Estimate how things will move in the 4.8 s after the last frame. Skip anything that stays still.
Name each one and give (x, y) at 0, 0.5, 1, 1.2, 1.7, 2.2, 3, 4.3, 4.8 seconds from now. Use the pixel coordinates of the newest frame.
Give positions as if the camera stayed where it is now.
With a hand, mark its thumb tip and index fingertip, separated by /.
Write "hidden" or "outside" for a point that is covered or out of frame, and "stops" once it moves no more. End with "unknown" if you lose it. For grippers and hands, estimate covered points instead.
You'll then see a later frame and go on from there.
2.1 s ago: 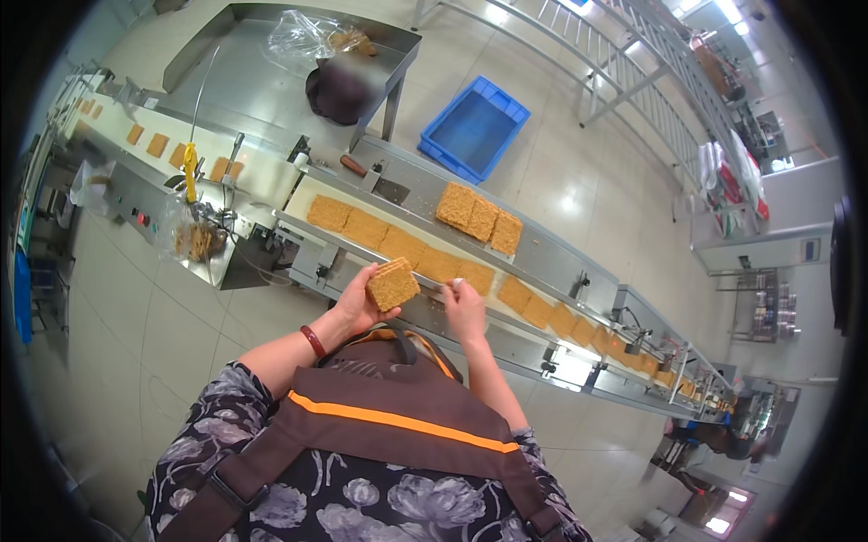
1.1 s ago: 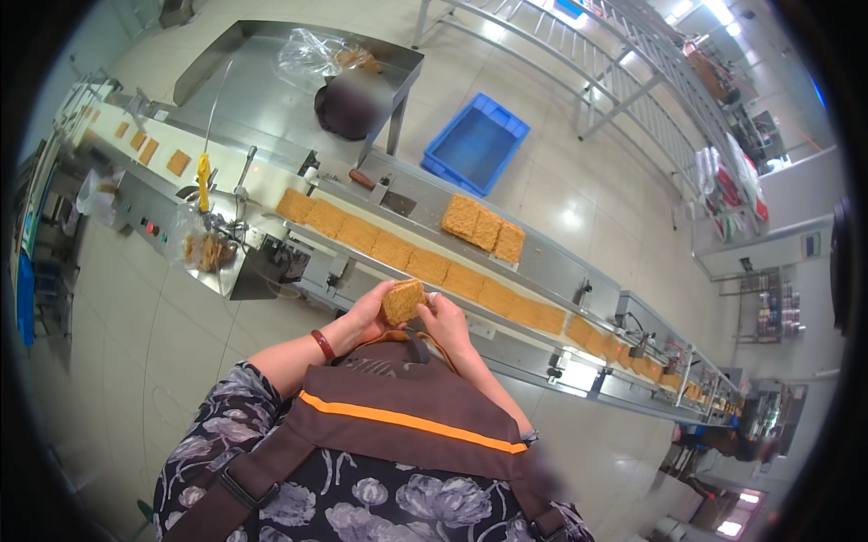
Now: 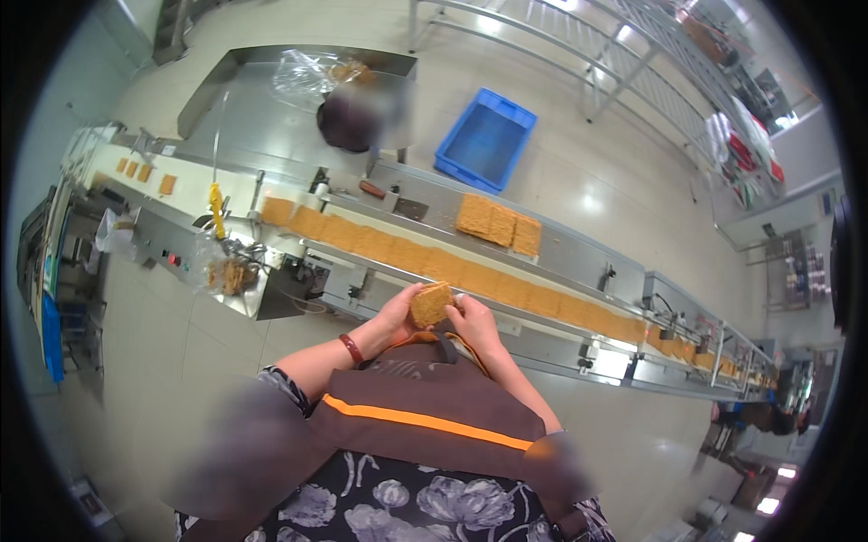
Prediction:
small stack of golden crackers: (431, 305) (423, 303) (426, 304) (426, 303) (428, 305) (426, 305) (426, 307) hidden (384, 295)
right hand: (449, 308)/(454, 302) (442, 306)/(447, 297) (445, 306)/(449, 297) (445, 306)/(450, 297) (447, 306)/(453, 297) (446, 307)/(449, 299) (445, 309)/(448, 299) (399, 247)/(414, 239) (442, 281)/(448, 278)

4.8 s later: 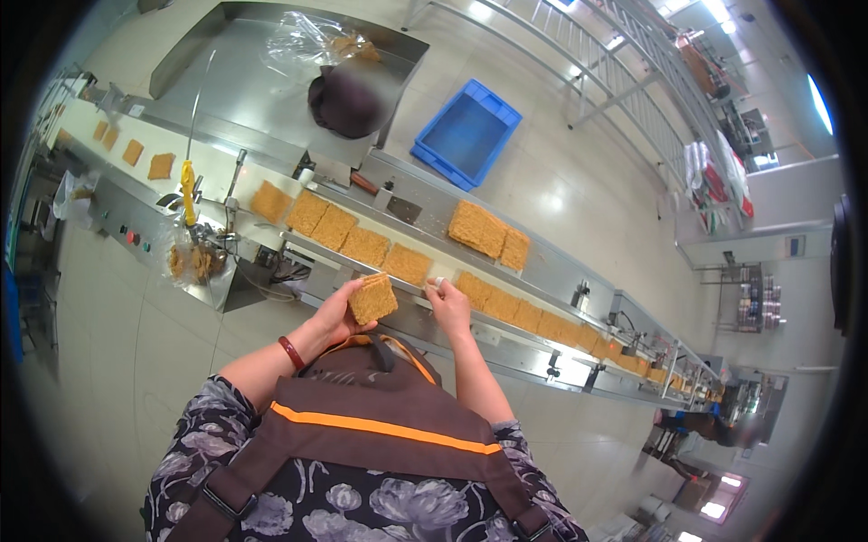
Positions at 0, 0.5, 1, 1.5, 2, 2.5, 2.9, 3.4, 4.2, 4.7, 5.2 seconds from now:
small stack of golden crackers: (372, 299) (416, 300) (425, 320) (413, 320) (426, 319) (436, 324) (441, 323) (410, 317) (384, 306) (394, 304) (368, 305)
square golden cracker: hidden (431, 317) (517, 309) hidden hidden hidden hidden hidden hidden hidden hidden
square golden cracker: hidden hidden hidden hidden hidden (527, 316) (539, 316) (451, 288) (427, 275) (440, 280) (420, 275)
left hand: (359, 280)/(375, 285) (409, 294)/(418, 292) (420, 307)/(423, 306) (406, 308)/(412, 307) (419, 306)/(424, 306) (432, 311)/(435, 312) (438, 309)/(441, 311) (403, 302)/(412, 302) (376, 292)/(389, 288) (387, 289)/(399, 286) (362, 291)/(375, 287)
right hand: (429, 288)/(434, 285) (450, 322)/(450, 319) (530, 315)/(537, 312) (474, 276)/(486, 278) (515, 317)/(522, 315) (533, 305)/(541, 305) (549, 327)/(551, 326) (464, 300)/(467, 296) (443, 287)/(448, 285) (455, 293)/(459, 290) (435, 286)/(438, 282)

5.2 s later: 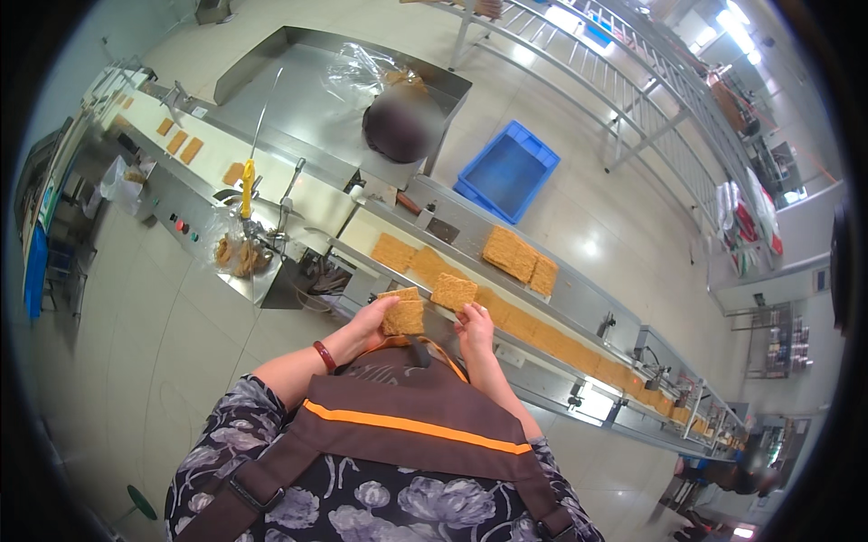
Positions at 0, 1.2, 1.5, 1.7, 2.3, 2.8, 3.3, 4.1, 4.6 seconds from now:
small stack of golden crackers: (401, 313) (419, 317) (429, 314) (431, 316) (405, 316) (400, 318) (440, 324) (504, 347) (492, 348)
square golden cracker: hidden hidden hidden hidden hidden (484, 290) (508, 329) (532, 337) (572, 350)
left hand: (397, 299)/(409, 298) (409, 296)/(426, 302) (415, 290)/(434, 300) (419, 292)/(438, 303) (391, 294)/(409, 300) (387, 296)/(405, 304) (435, 301)/(448, 311) (513, 341)/(506, 336) (502, 342)/(490, 337)
right hand: (466, 304)/(470, 302) (442, 317)/(445, 313) (450, 321)/(453, 315) (453, 322)/(456, 315) (443, 278)/(448, 270) (489, 290)/(493, 284) (514, 342)/(520, 340) (537, 346)/(542, 347) (579, 360)/(582, 362)

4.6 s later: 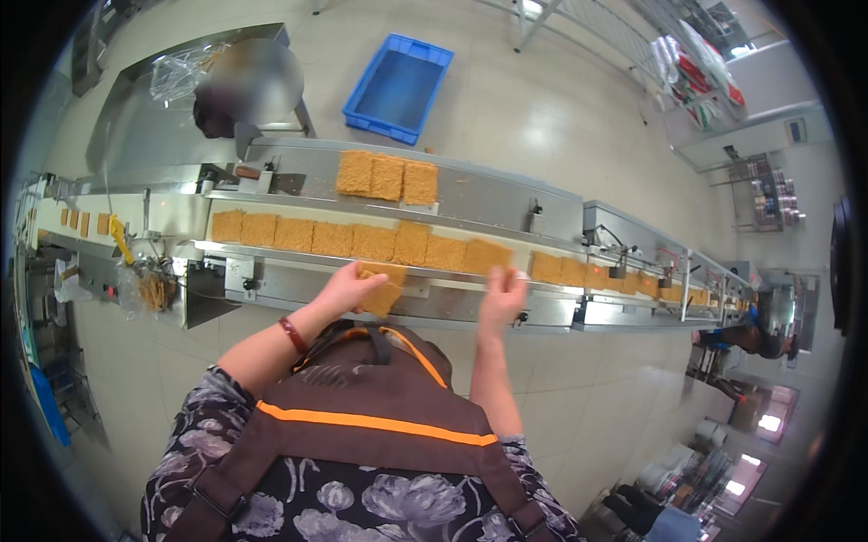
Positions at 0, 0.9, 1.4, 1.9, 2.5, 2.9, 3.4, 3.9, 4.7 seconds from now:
small stack of golden crackers: (381, 287) (368, 296) (378, 291) (366, 278) (314, 290) (323, 281) (338, 271) (313, 281) (289, 278)
square golden cracker: hidden hidden hidden hidden (397, 234) (437, 245) hidden hidden hidden
left hand: (385, 278)/(378, 274) (370, 283)/(367, 285) (380, 276)/(380, 279) (348, 258)/(362, 265) (293, 275)/(309, 276) (303, 263)/(320, 266) (316, 254)/(337, 258) (287, 266)/(311, 269) (259, 268)/(281, 268)
right hand: (500, 269)/(507, 269) (495, 248)/(514, 246) (543, 279)/(554, 275) (399, 273)/(403, 270) (384, 230)/(396, 223) (445, 256)/(454, 249) (367, 272)/(368, 275) (338, 286)/(340, 283) (314, 270)/(315, 271)

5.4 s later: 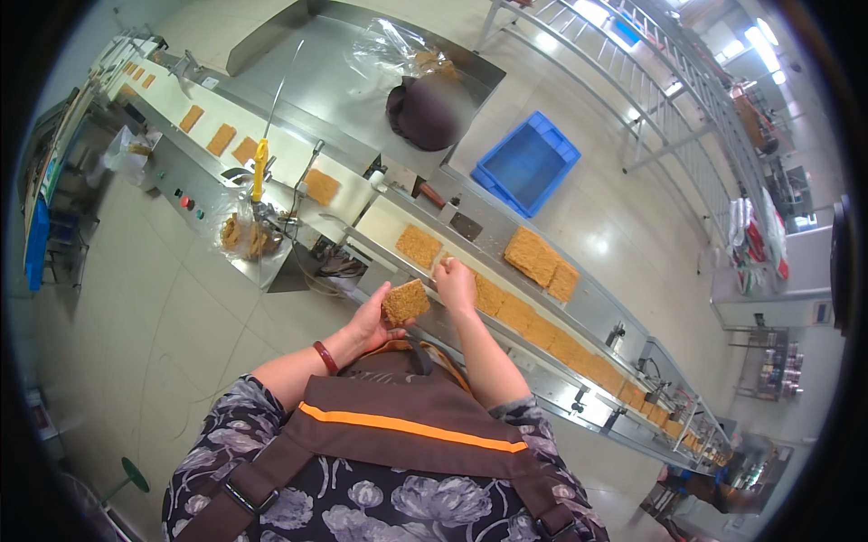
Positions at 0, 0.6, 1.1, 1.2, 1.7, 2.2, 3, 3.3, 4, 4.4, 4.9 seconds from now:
small stack of golden crackers: (404, 302) (445, 312) (449, 311) (440, 304) (456, 318) (475, 336) (470, 332) (466, 330) (461, 327) (494, 334) (508, 357)
square golden cracker: hidden hidden hidden (462, 309) (521, 316) hidden hidden hidden hidden hidden hidden
left hand: (387, 285)/(408, 297) (429, 296)/(443, 303) (431, 294)/(445, 301) (427, 291)/(440, 296) (441, 303)/(451, 309) (462, 319)/(468, 326) (459, 317)/(468, 324) (454, 317)/(464, 321) (456, 320)/(459, 318) (499, 275)/(490, 266) (521, 254)/(501, 252)
right hand: (437, 265)/(442, 267) (468, 320)/(470, 315) (468, 321)/(471, 318) (480, 320)/(482, 317) (533, 329)/(532, 327) (548, 352)/(557, 348) (490, 334)/(484, 333) (482, 332)/(479, 331) (478, 330)/(474, 329) (507, 342)/(503, 343) (521, 365)/(517, 368)

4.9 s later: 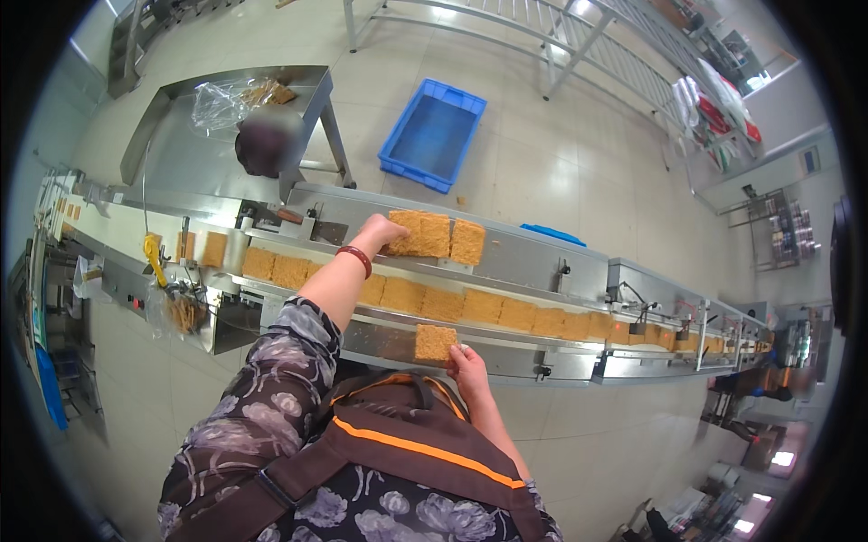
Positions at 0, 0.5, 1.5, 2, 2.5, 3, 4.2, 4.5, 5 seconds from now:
small stack of golden crackers: (435, 343) (442, 343) (473, 316) (480, 241) stops
stack of golden crackers: (434, 236) (434, 236) (446, 242) (433, 245) (390, 241) (375, 318) (409, 344) (388, 345) (397, 345)
square golden cracker: hidden hidden hidden hidden (451, 303) (513, 316) hidden hidden hidden
square golden cracker: hidden hidden hidden hidden hidden hidden hidden (450, 302) (509, 313)
left hand: (410, 232)/(393, 238) (408, 224)/(392, 217) (448, 239)/(439, 203) (438, 251)/(424, 227) (388, 238)/(387, 226) (373, 313)/(380, 303) (412, 339)/(416, 328) (390, 342)/(395, 332) (398, 341)/(402, 331)
right hand: (453, 347)/(451, 351) (458, 347)/(457, 351) (490, 325)/(489, 327) (484, 259)/(482, 265) (450, 298)/(465, 294) (520, 310)/(532, 310) (468, 298)/(480, 295) (459, 293)/(475, 288) (492, 307)/(503, 305)

